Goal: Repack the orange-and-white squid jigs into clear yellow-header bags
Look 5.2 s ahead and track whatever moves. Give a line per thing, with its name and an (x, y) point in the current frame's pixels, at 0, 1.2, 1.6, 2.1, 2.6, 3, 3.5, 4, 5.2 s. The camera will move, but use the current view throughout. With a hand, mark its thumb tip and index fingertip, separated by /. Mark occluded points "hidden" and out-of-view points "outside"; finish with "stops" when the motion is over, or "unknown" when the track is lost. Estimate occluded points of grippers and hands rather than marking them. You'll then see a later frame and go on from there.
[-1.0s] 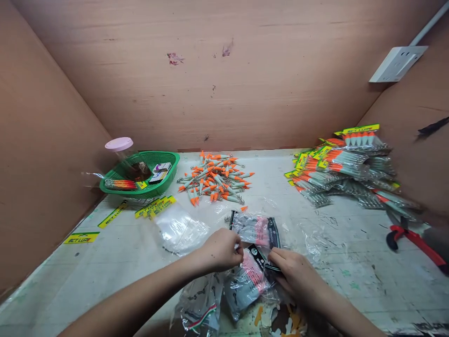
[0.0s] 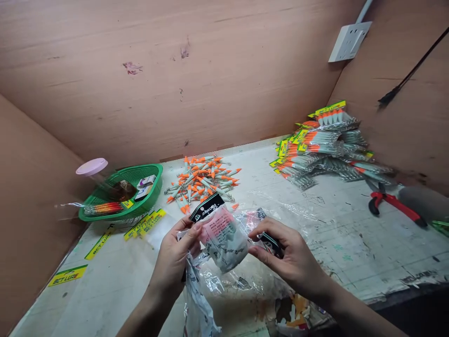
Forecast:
black-header pink-printed jig packet: (221, 234) (177, 175) (150, 174) hidden hidden hidden hidden hidden hidden
black-header pink-printed jig packet: (251, 223) (251, 223) (242, 225) (244, 227) (248, 206) (245, 222) (232, 229) (220, 198) (179, 133)
black-header pink-printed jig packet: hidden hidden hidden hidden (243, 250) (243, 250) (243, 250) (243, 250) (222, 218)
small black cutter: (270, 243) (206, 150) (221, 162) (243, 180) (274, 205) (299, 194) (268, 238) (261, 173) (235, 230)
left hand: (205, 224)/(200, 224) (170, 161)/(170, 169) (146, 161)/(149, 159) (232, 252)/(228, 236) (243, 234)/(240, 226) (219, 229)/(224, 231) (212, 239)/(215, 240) (193, 208)/(193, 218) (170, 130)/(169, 130)
right hand: (251, 247)/(251, 243) (198, 151)/(203, 152) (242, 231)/(240, 238) (260, 232)/(257, 239) (260, 209)/(263, 219) (278, 195)/(273, 189) (260, 233)/(258, 242) (245, 171)/(245, 182) (244, 229)/(237, 232)

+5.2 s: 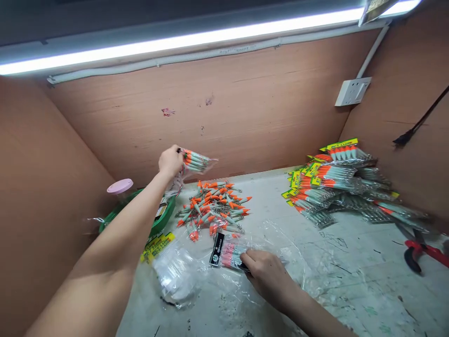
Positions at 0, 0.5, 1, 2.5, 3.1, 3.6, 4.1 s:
black-header pink-printed jig packet: (196, 161) (192, 175) (222, 291) hidden hidden hidden hidden
black-header pink-printed jig packet: (232, 254) (235, 254) (239, 256) (205, 216) (198, 165) (225, 203) (260, 255)
small black cutter: (245, 268) (250, 266) (256, 266) (323, 221) (301, 229) (281, 245) hidden
large crinkled clear plastic bag: (281, 257) (281, 257) (281, 257) (281, 257) (281, 257) (293, 297) (281, 287)
left hand: (189, 161)/(189, 160) (193, 163)/(188, 169) (224, 256)/(222, 251) (193, 207)/(193, 211) (186, 157)/(186, 163) unknown
right hand: (255, 268)/(247, 271) (253, 267)/(250, 272) (253, 274)/(251, 267) (304, 212)/(306, 217) (286, 222)/(289, 230) (280, 252)/(284, 250) (270, 303)/(256, 273)

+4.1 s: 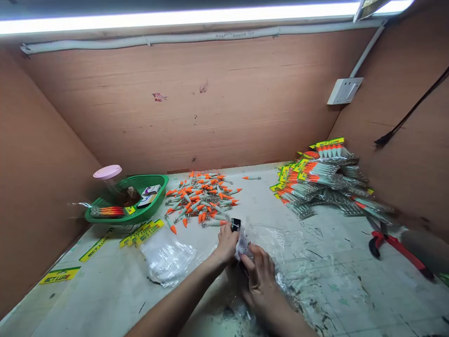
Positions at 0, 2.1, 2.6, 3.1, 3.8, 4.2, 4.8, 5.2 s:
clear yellow-header bag: (109, 260) (109, 260) (109, 260) (109, 260) (109, 260) (109, 260) (151, 251) (193, 242)

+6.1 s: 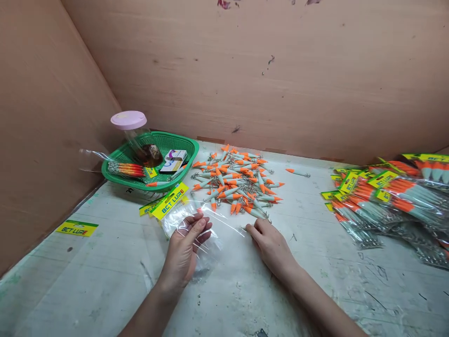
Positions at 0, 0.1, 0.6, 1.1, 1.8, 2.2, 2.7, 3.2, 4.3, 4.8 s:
clear yellow-header bag: (194, 227) (190, 231) (190, 231) (202, 230) (208, 228) (219, 240) (223, 235) (220, 247) (236, 248) (219, 244)
orange-and-white squid jig: (255, 213) (255, 213) (252, 231) (241, 271) (237, 265) (235, 262) (225, 252) (236, 255) (236, 247) (218, 248)
left hand: (207, 219)/(200, 216) (204, 218)/(197, 215) (204, 216)/(195, 212) (212, 222)/(205, 220) (214, 229)/(209, 221) (226, 237)/(218, 221) (213, 228)/(231, 228) (224, 236)/(238, 238) (235, 246)/(241, 241) (218, 236)/(228, 232)
right hand: (256, 231)/(247, 232) (257, 234)/(248, 230) (247, 247)/(244, 247) (265, 312)/(251, 300) unknown

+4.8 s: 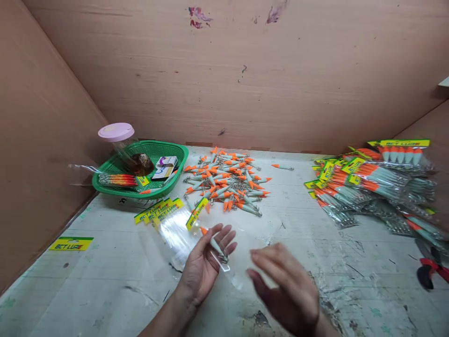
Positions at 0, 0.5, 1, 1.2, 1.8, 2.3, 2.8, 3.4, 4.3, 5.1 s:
clear yellow-header bag: (215, 240) (211, 237) (208, 237) (209, 237) (216, 239) (217, 245) (212, 244) (213, 242) (221, 246) (215, 242)
orange-and-white squid jig: (213, 242) (207, 235) (206, 235) (206, 234) (217, 242) (214, 244) (206, 244) (209, 243) (218, 250) (210, 247)
orange-and-white squid jig: (249, 209) (250, 212) (260, 239) (257, 245) (223, 236) (219, 240) (211, 240) (215, 240) (224, 247) (216, 243)
orange-and-white squid jig: hidden hidden (248, 202) (248, 202) (248, 202) (248, 202) (250, 202) (264, 279) (228, 243) (217, 234)
left hand: (212, 230)/(221, 226) (203, 225)/(213, 217) (204, 224)/(209, 216) (204, 224)/(210, 217) (215, 230)/(221, 221) (212, 229)/(217, 221) (209, 226)/(215, 219) (211, 228)/(215, 221) (221, 233)/(229, 226) (217, 230)/(219, 223)
right hand: (255, 256)/(249, 250) (257, 221)/(261, 227) (280, 253)/(277, 262) (278, 259)/(275, 268) (238, 251)/(235, 243) (254, 230)/(250, 227) (259, 220)/(253, 219) (310, 313)/(292, 296) (259, 270)/(247, 268) (257, 208)/(254, 212)

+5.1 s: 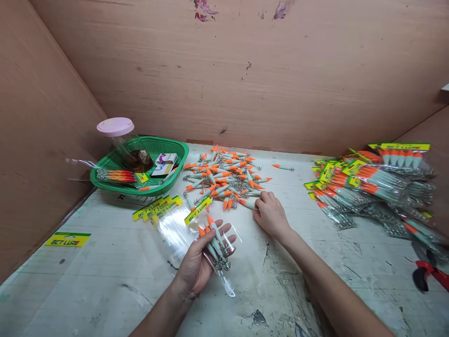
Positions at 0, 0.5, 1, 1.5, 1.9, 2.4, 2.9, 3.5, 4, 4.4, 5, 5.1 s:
orange-and-white squid jig: (209, 246) (204, 241) (212, 245) (204, 240) (213, 247) (220, 250) (220, 251) (212, 252) (219, 250) (221, 248) (215, 248) (215, 249)
orange-and-white squid jig: (215, 242) (209, 237) (218, 242) (210, 236) (218, 242) (224, 245) (224, 245) (216, 244) (223, 244) stops
orange-and-white squid jig: (249, 203) (253, 223) hidden hidden hidden hidden hidden (298, 310) stops
left hand: (216, 230)/(219, 222) (208, 224)/(211, 216) (214, 227)/(220, 219) (207, 226)/(211, 219) (214, 229)/(218, 220) (219, 233)/(226, 223) (223, 234)/(225, 221) (226, 239)/(222, 226) (224, 237)/(225, 224) (224, 237)/(231, 228) (228, 243)/(231, 229) (228, 244)/(232, 229)
right hand: (257, 208)/(254, 212) (267, 242)/(256, 240) (264, 279)/(249, 283) (272, 249)/(267, 248) (254, 275)/(251, 272) (247, 269)/(238, 261) (246, 268)/(240, 261) (235, 266)/(235, 269) (247, 271)/(242, 269) (246, 268)/(241, 260) (240, 256)/(242, 253) (241, 256)/(242, 254)

